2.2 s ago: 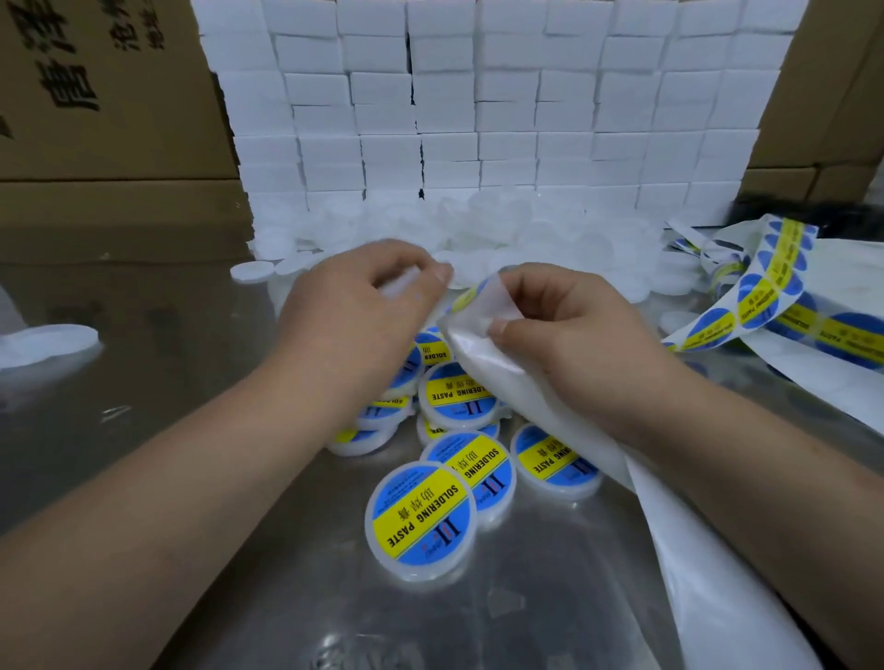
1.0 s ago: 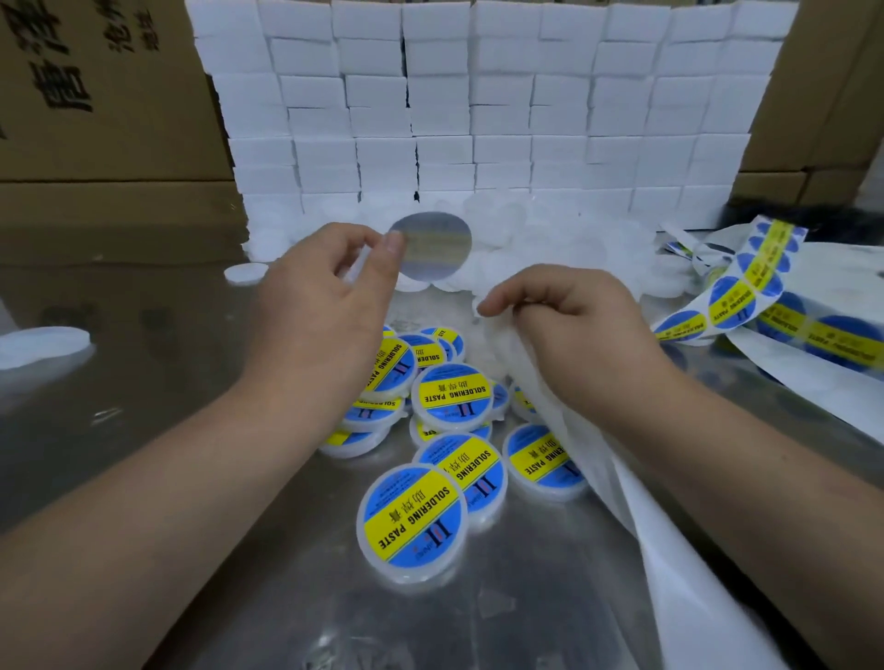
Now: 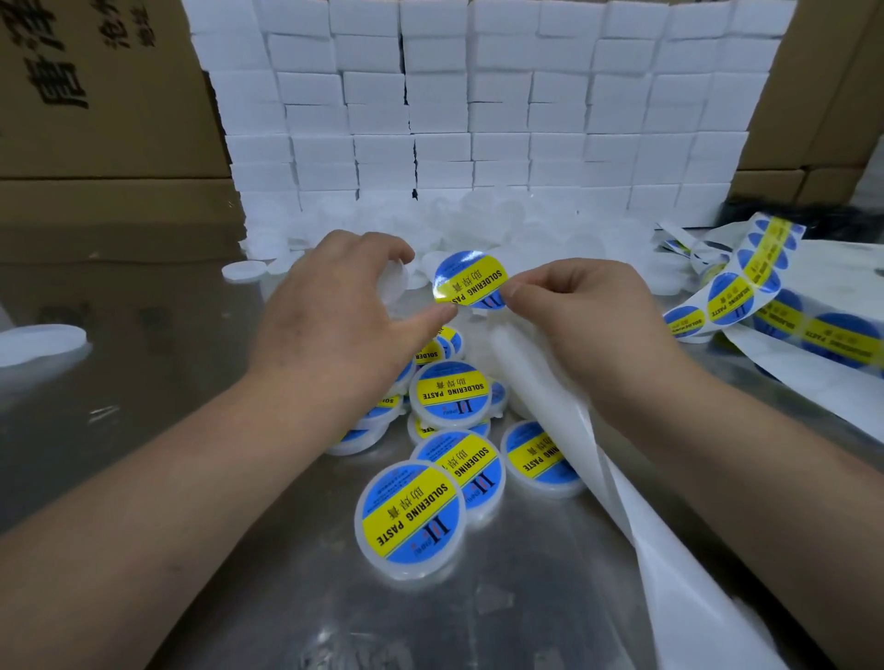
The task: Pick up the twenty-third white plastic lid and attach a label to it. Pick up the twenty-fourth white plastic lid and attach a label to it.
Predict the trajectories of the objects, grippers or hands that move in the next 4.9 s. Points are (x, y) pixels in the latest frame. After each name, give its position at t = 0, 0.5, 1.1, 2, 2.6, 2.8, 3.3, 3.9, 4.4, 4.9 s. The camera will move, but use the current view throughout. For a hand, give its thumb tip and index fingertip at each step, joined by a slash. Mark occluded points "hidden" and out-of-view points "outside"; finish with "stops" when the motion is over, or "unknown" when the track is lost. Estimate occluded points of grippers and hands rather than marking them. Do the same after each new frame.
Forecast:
white plastic lid: (389, 280) (394, 286) (422, 309) (423, 309) (458, 324) (457, 324) (412, 315) (404, 399) stops
round blue and yellow label: (471, 280) (455, 298) (429, 307) (429, 311) (458, 324) (457, 324) (412, 313) (404, 395) stops
round blue and yellow label: hidden hidden hidden hidden hidden hidden hidden hidden (454, 250) (471, 224)
label strip with white backing: (536, 373) (530, 380) (525, 395) (524, 399) (530, 408) (529, 412) (518, 363) (473, 352) (435, 331) (461, 308)
left hand: (452, 296)/(417, 238) (381, 238)/(428, 227) (414, 243)/(460, 252) (453, 283)/(464, 253) (469, 282)/(476, 294) (456, 266)/(479, 295) (398, 265)/(368, 329) (430, 251)/(467, 277) (402, 229)/(459, 247) (397, 231)/(460, 224)
right hand: (496, 279)/(495, 294) (479, 288)/(482, 308) (462, 304)/(443, 314) (461, 310)/(445, 325) (460, 301)/(467, 327) (466, 294)/(483, 331) (492, 288)/(472, 298) (475, 331)/(436, 291) (440, 372)/(421, 340) (501, 238)/(478, 274)

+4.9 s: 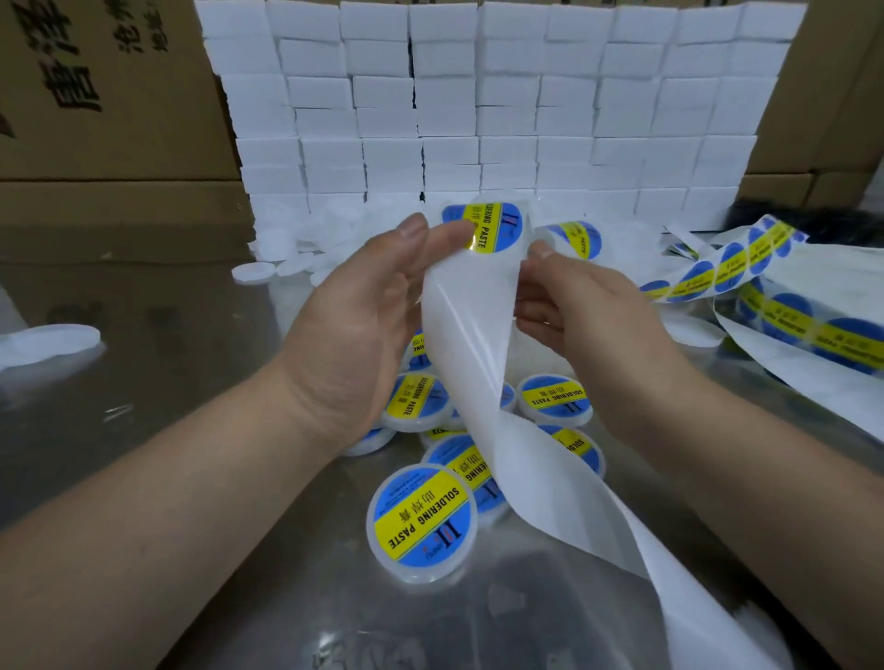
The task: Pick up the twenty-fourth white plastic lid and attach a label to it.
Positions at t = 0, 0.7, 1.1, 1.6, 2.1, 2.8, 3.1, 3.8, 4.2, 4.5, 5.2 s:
white plastic lid: hidden hidden hidden hidden hidden hidden hidden (454, 290) (435, 319) (432, 323) (349, 269)
round blue and yellow label: (483, 228) (520, 294) (496, 318) (553, 267) (548, 262) (543, 266) (533, 268) (501, 279) (476, 308) (472, 318) (425, 263)
round blue and yellow label: hidden (539, 235) (495, 251) hidden hidden hidden hidden hidden hidden hidden hidden
label strip with white backing: (472, 311) (523, 351) (510, 366) (545, 341) (541, 330) (536, 331) (528, 334) (518, 361) (514, 379) (514, 383) (531, 351)
left hand: (412, 235)/(472, 228) (467, 266)/(462, 257) (464, 274)/(476, 267) (402, 215)/(421, 214) (485, 285)/(489, 231) (462, 230)/(461, 229) (432, 220)/(433, 228) (487, 280)/(502, 263) (493, 320)/(475, 298) (500, 336)/(471, 309) (390, 234)/(393, 262)
right hand: (512, 242)/(489, 277) (504, 271)/(495, 256) (476, 300)/(448, 276) (541, 302)/(529, 276) (546, 299)/(525, 275) (534, 294)/(516, 267) (528, 292)/(512, 281) (479, 291)/(484, 313) (497, 332)/(479, 344) (495, 334)/(473, 361) (527, 290)/(566, 191)

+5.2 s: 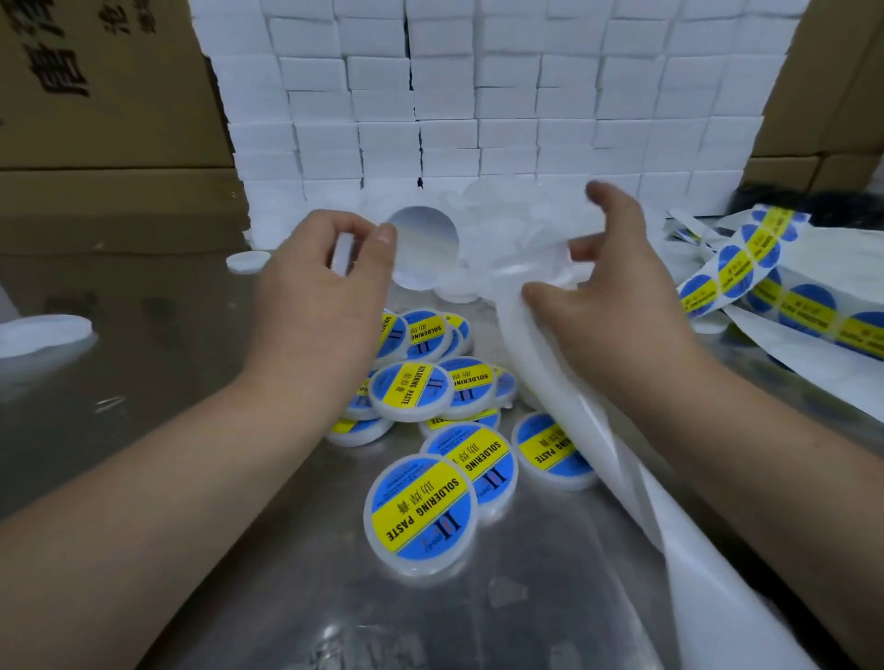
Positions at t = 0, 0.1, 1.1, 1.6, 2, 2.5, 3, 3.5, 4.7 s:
white plastic lid: (343, 254) (356, 257) (387, 272) (364, 293) (405, 284) (424, 284) (428, 286) (430, 288) (428, 275)
round blue and yellow label: (421, 247) (434, 255) (486, 262) (448, 280) (444, 281) (432, 287) (430, 288) (433, 289) (432, 274)
label strip with white backing: (532, 338) (543, 332) (549, 368) (552, 379) (553, 384) (553, 385) (553, 386) (552, 387) (551, 374)
left hand: (385, 217)/(389, 246) (397, 223)/(400, 246) (444, 286)/(413, 227) (361, 271)/(385, 267) (396, 269)/(417, 235) (421, 249)/(429, 217) (437, 263)/(442, 214) (437, 267)/(444, 221) (425, 236)/(441, 184)
right hand: (527, 275)/(568, 171) (547, 269)/(583, 158) (505, 261)/(504, 283) (481, 288)/(473, 299) (485, 307)/(463, 300) (477, 316)/(448, 313) (472, 309)/(448, 306) (470, 302)/(453, 312) (498, 241)/(474, 290)

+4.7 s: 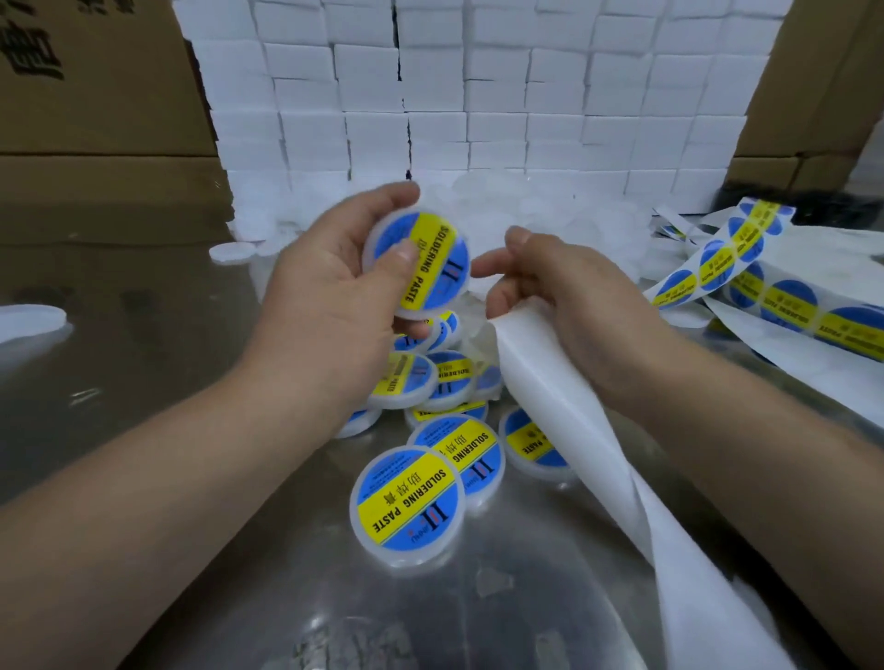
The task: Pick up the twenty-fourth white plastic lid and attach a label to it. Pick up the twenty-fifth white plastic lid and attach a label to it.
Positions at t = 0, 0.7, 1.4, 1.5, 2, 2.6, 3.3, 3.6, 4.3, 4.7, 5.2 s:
white plastic lid: (416, 263) (447, 308) (406, 330) (406, 335) (403, 372) stops
round blue and yellow label: (420, 261) (447, 307) (406, 325) (406, 331) (403, 368) stops
round blue and yellow label: hidden hidden hidden hidden hidden hidden (437, 248) (464, 212) (435, 234) (463, 276) (562, 227)
label strip with white backing: (539, 366) (528, 399) (527, 353) (524, 351) (488, 348) (476, 334) (449, 341) (482, 321) (487, 316) (497, 356) (558, 312)
left hand: (414, 225)/(430, 172) (442, 250)/(470, 268) (384, 257)/(402, 300) (395, 272)/(392, 300) (432, 250)/(444, 228) (438, 246)/(450, 204) (371, 187)/(420, 195) (374, 202)/(408, 204) (349, 183)/(428, 202) (440, 279)/(456, 206) (421, 236)/(450, 222)
right hand: (487, 232)/(463, 281) (436, 283)/(487, 342) (522, 286)/(481, 260) (520, 290)/(479, 257) (486, 303)/(475, 248) (471, 318)/(468, 257) (471, 356)/(438, 322) (498, 286)/(468, 287) (540, 201)/(523, 215) (470, 317)/(445, 313) (561, 269)/(545, 251)

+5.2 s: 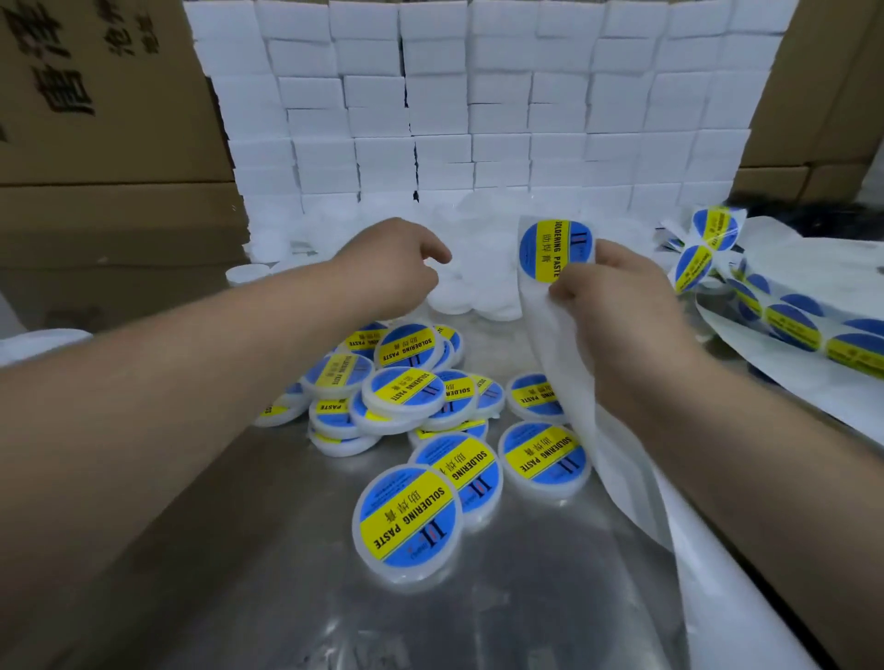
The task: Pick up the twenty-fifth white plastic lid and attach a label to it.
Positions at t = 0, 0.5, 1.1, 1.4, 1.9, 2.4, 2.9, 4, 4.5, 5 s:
white plastic lid: hidden hidden (430, 273) (432, 311) (379, 292) (346, 277) (361, 288) (393, 302) (405, 310) (407, 309)
round blue and yellow label: (557, 250) (549, 250) (483, 258) (467, 295) (453, 286) (416, 263) hidden (413, 308) stops
label strip with white backing: (555, 332) (547, 332) (507, 345) (507, 355) (481, 345) (535, 329) (517, 359) (516, 394) (517, 401) (517, 402)
left hand: (424, 259)/(452, 244) (453, 259)/(437, 274) (469, 260)/(482, 257) (491, 299)/(471, 283) (443, 273)/(422, 298) (385, 237)/(375, 279) (445, 285)/(399, 287) (380, 230)/(429, 249) (440, 293)/(445, 244) (440, 290)/(448, 251)
right hand: (557, 290)/(541, 273) (550, 288)/(545, 280) (495, 322)/(458, 302) (476, 329)/(466, 331) (470, 352)/(461, 350) (545, 284)/(547, 190) (504, 241)/(481, 308) (453, 326)/(431, 325) (449, 328)/(423, 328) (449, 328)/(429, 332)

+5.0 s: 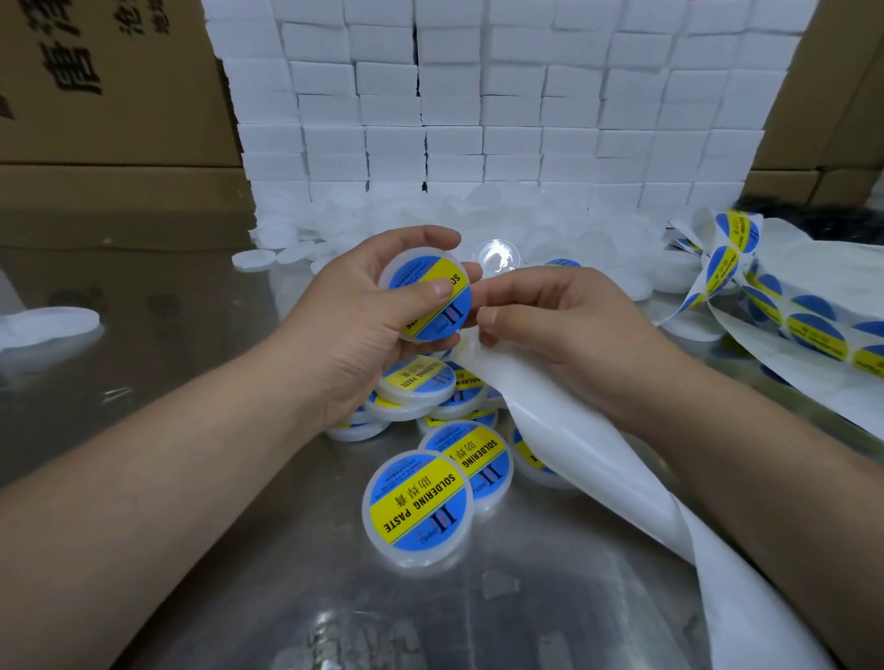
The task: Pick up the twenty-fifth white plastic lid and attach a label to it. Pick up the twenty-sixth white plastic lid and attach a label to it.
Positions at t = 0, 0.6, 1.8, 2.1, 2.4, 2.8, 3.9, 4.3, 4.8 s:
white plastic lid: (424, 293) (432, 285) (395, 355) (395, 355) (395, 355) (395, 355) (395, 355) (395, 355) hidden
round blue and yellow label: (430, 297) (435, 285) (395, 350) (395, 350) (395, 350) (395, 350) (395, 350) (395, 350) hidden
label strip with white backing: (532, 391) (524, 378) (501, 341) (489, 346) (486, 328) (484, 345) (545, 345) (541, 345) (526, 345)
left hand: (455, 276)/(465, 236) (454, 249)/(458, 231) (422, 252)/(454, 264) (430, 232)/(487, 230) (403, 212)/(469, 227) (469, 244)/(543, 281) (454, 258)/(478, 238) (494, 267)/(489, 267) (457, 237)/(455, 231)
right hand: (463, 315)/(445, 317) (459, 283)/(465, 322) (501, 308)/(467, 254) (480, 320)/(468, 277) (505, 287)/(483, 276) (507, 231)/(471, 264) (558, 291)/(532, 242) (570, 306)/(536, 252) (548, 304)/(511, 256)

